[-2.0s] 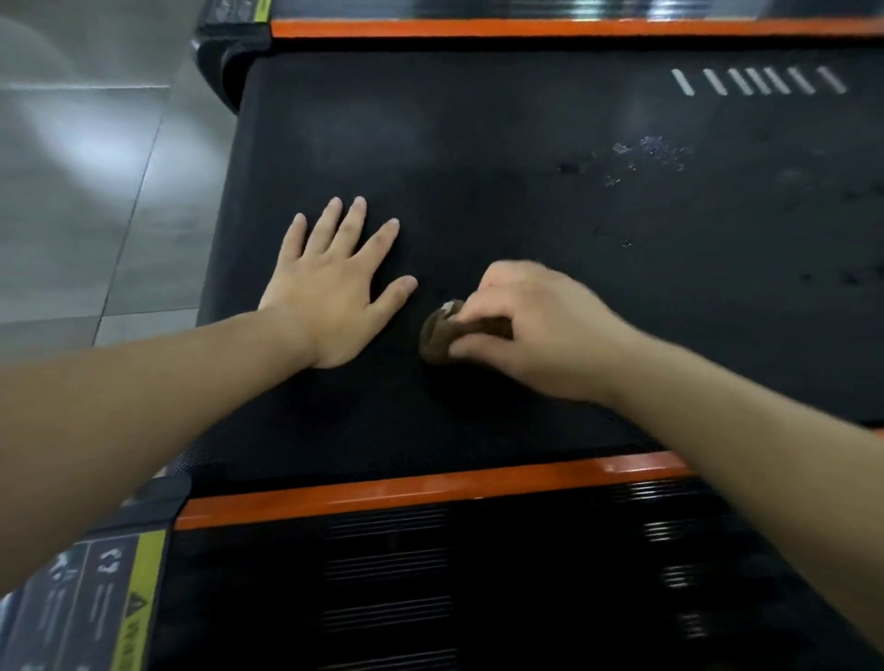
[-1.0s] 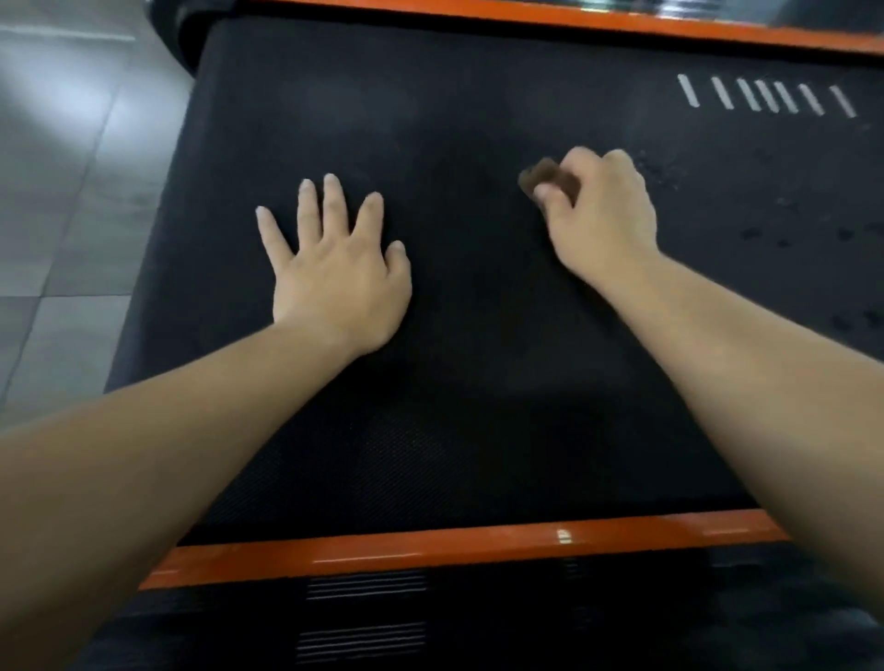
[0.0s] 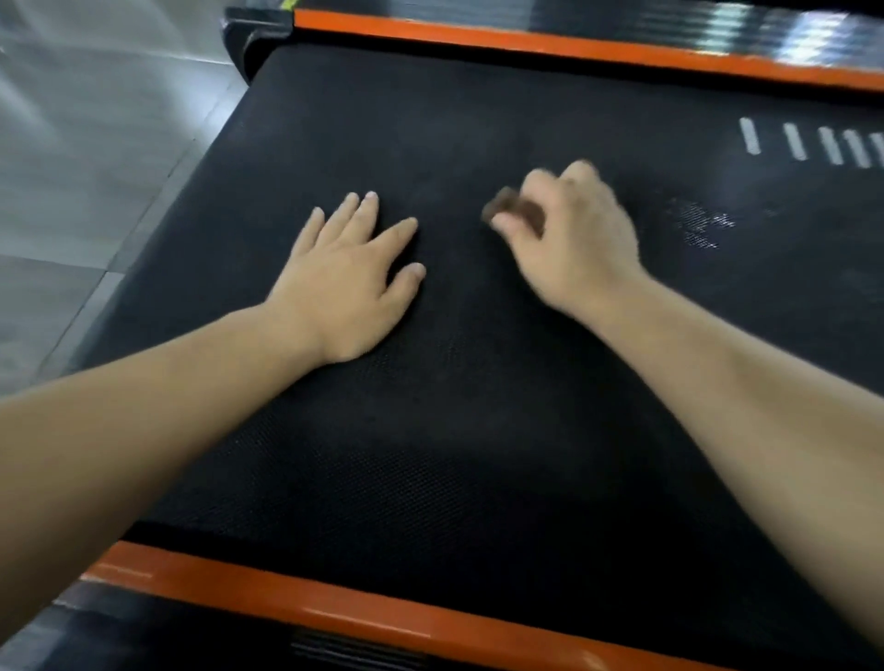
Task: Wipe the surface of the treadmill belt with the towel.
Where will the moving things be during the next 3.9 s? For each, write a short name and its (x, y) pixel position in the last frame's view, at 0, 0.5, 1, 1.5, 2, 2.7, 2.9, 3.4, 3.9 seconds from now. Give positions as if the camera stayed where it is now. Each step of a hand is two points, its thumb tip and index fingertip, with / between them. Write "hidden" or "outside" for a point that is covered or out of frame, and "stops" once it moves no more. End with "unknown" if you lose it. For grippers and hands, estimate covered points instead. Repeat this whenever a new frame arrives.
brown folded towel: (512, 209) (492, 191) (520, 146) (565, 70) (561, 89) (610, 213) (517, 366) (572, 373) (655, 235)
left hand: (415, 260)/(409, 212) (470, 235)/(423, 219) (473, 228)/(427, 206) (478, 230)/(442, 175) (478, 230)/(440, 178) (470, 235)/(438, 189) (470, 233)/(438, 188) (474, 235)/(442, 194) (537, 265)/(512, 217)
right hand: (500, 215)/(528, 211) (478, 204)/(514, 213) (518, 151)/(535, 152) (554, 73)/(567, 79) (557, 73)/(571, 103) (605, 206)/(616, 212) (523, 378)/(528, 368) (577, 394)/(571, 368) (653, 238)/(657, 232)

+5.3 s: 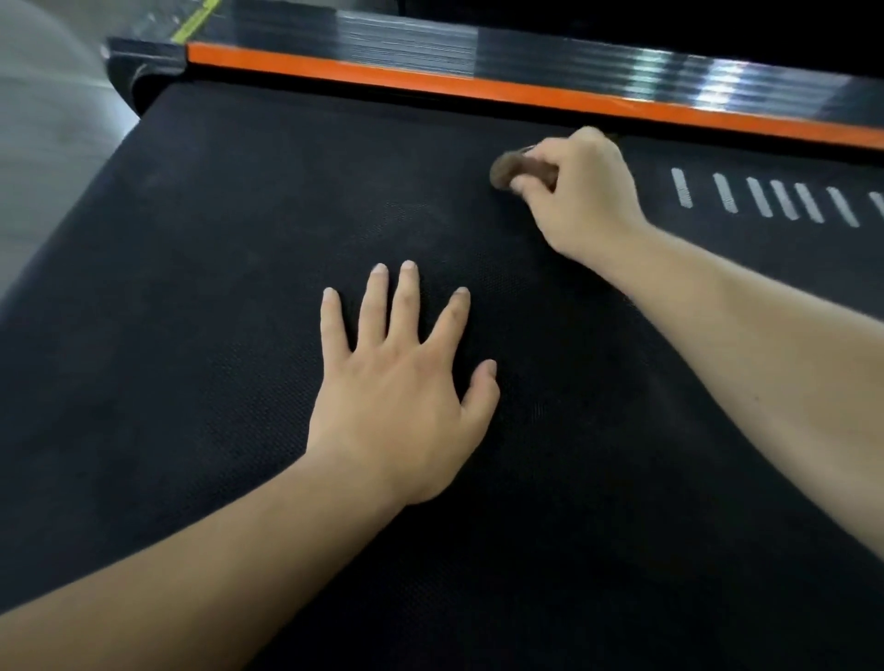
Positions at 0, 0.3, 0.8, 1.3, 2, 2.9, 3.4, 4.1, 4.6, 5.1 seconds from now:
brown folded towel: (518, 170) (577, 131) (601, 194) (618, 270) (643, 504) (701, 507) (714, 373) (664, 226) (695, 147) (779, 188)
left hand: (491, 354)/(460, 278) (490, 358)/(460, 279) (492, 358)/(462, 279) (491, 360)/(460, 284) (487, 364)/(464, 313) (580, 437)/(549, 351) (608, 358)/(588, 304) (659, 328)/(608, 258) (682, 323)/(627, 266) (709, 326)/(652, 260)
right hand: (515, 177)/(518, 168) (566, 139)/(579, 140) (601, 200)/(611, 203) (615, 290)/(630, 289) (650, 541)/(643, 503) (702, 549)/(685, 504) (720, 393)/(706, 363) (661, 239)/(662, 233) (690, 154)/(699, 164) (770, 190)/(779, 202)

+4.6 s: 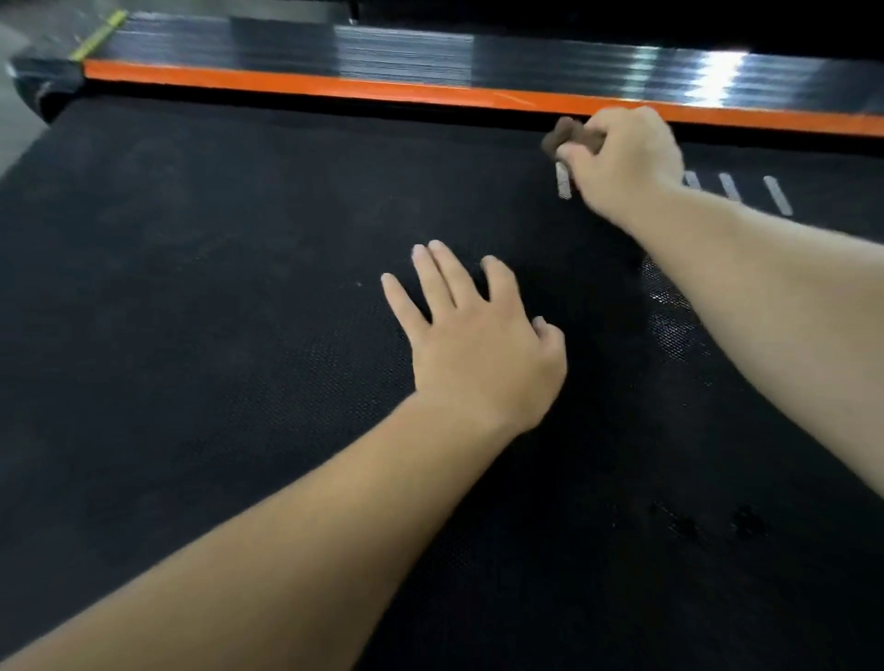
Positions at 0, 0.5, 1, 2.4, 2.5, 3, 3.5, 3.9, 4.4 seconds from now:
brown folded towel: (568, 137) (648, 175) (610, 342) (692, 546) (743, 425) (778, 451) (789, 525) (863, 522) (818, 380)
left hand: (528, 315)/(485, 260) (551, 317)/(508, 253) (539, 322)/(507, 259) (533, 360)/(513, 298) (540, 360)/(514, 299) (629, 409)/(599, 340) (630, 407)/(606, 346) outside/(863, 456) (834, 399)/(773, 355)
right hand: (562, 144)/(576, 153) (637, 177)/(653, 189) (609, 367)/(606, 355) (713, 585)/(702, 535) (752, 447)/(741, 412) (781, 479)/(757, 449) (811, 547)/(763, 507) outside outside/(864, 405)

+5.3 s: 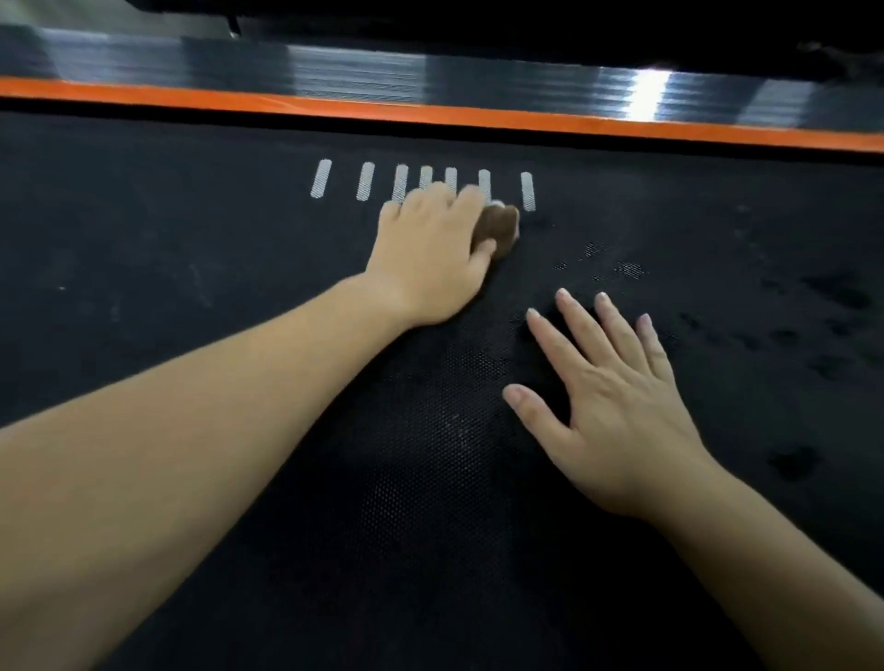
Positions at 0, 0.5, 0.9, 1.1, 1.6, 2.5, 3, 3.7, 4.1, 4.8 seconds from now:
brown folded towel: (496, 228) (530, 235) (544, 217) (499, 162) (537, 298) (577, 477) (547, 339) (643, 423) (624, 360) (563, 169)
left hand: (482, 234)/(461, 210) (520, 241)/(502, 216) (535, 224)/(514, 203) (497, 172)/(471, 148) (524, 302)/(495, 274) (558, 484)/(519, 448) (544, 354)/(508, 327) (632, 456)/(596, 411) (614, 373)/(581, 336) (560, 181)/(529, 160)
right hand: (518, 381)/(533, 302) (518, 383)/(533, 306) (521, 386)/(537, 305) (518, 379)/(551, 307) (633, 409)/(642, 351) (669, 453)/(646, 377) (688, 461)/(665, 383) (677, 448)/(664, 369) (659, 389)/(652, 322) (663, 389)/(654, 323)

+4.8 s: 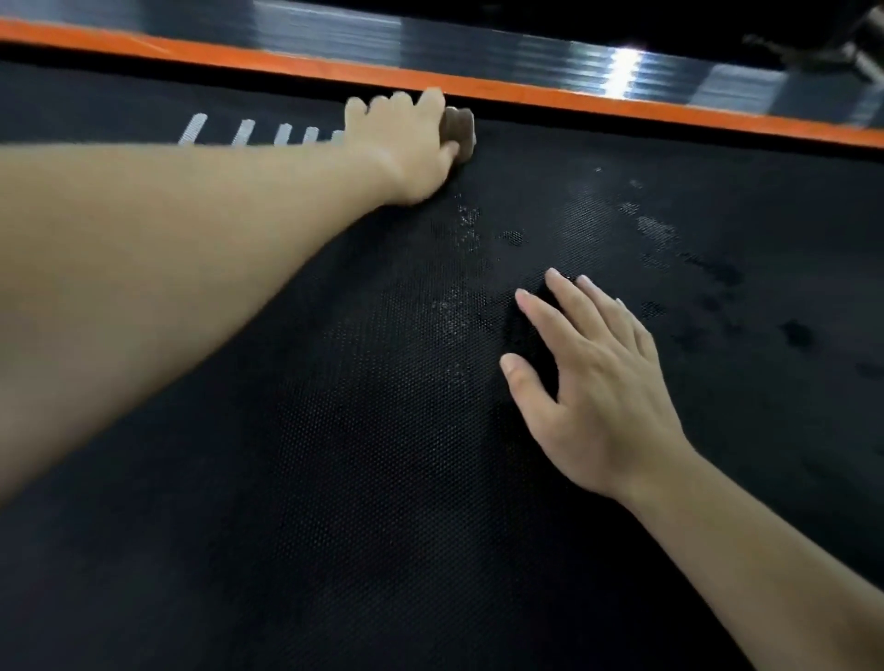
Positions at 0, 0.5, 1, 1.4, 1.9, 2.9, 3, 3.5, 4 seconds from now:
brown folded towel: (457, 133) (473, 128) (505, 146) (481, 138) (497, 215) (545, 266) (562, 312) (549, 264) (552, 203)
left hand: (451, 144)/(424, 121) (468, 139)/(441, 124) (502, 161)/(478, 139) (479, 147)/(445, 127) (493, 227)/(464, 206) (535, 278)/(505, 250) (550, 323)/(519, 291) (535, 276)/(507, 243) (544, 217)/(519, 188)
right hand: (511, 354)/(522, 290) (510, 347)/(530, 279) (510, 348)/(530, 280) (524, 344)/(557, 288) (546, 347)/(557, 290) (632, 416)/(613, 347) (634, 417)/(612, 348) (630, 415)/(610, 346) (614, 350)/(606, 296)

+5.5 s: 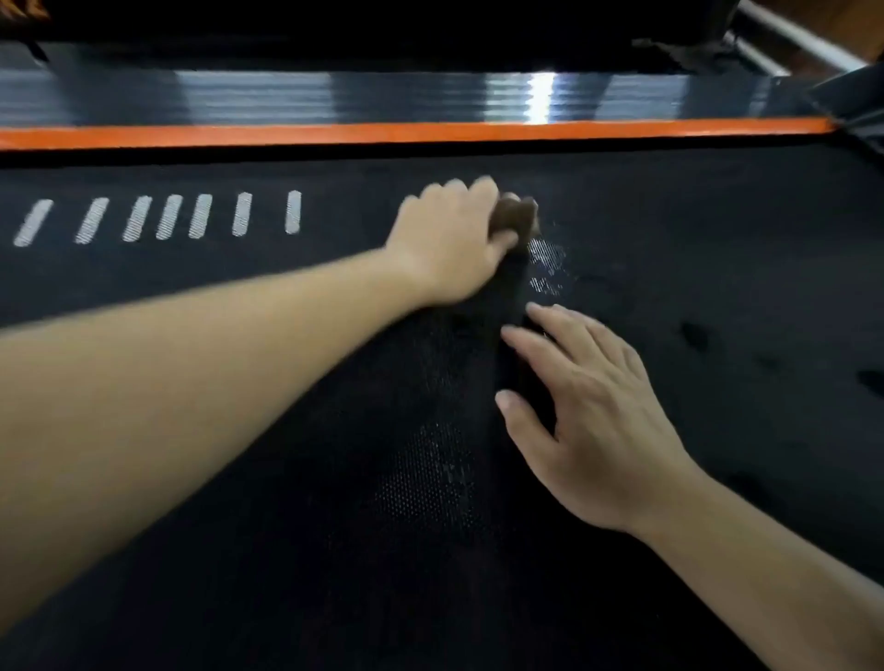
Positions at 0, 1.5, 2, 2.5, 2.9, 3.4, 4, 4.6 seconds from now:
brown folded towel: (514, 219) (626, 530) (639, 475) (592, 297) (541, 223) (541, 199) (575, 208) (619, 228)
left hand: (507, 228)/(481, 199) (618, 568)/(573, 518) (624, 491)/(585, 442) (585, 315)/(549, 286) (540, 235)/(500, 220) (544, 219)/(507, 205) (574, 218)/(544, 201) (610, 234)/(581, 215)
right hand: (505, 390)/(508, 327) (647, 429)/(623, 361) (681, 435)/(640, 365) (683, 381)/(642, 314) (696, 379)/(645, 312) (690, 375)/(648, 307) (685, 376)/(645, 314) (692, 375)/(674, 286)

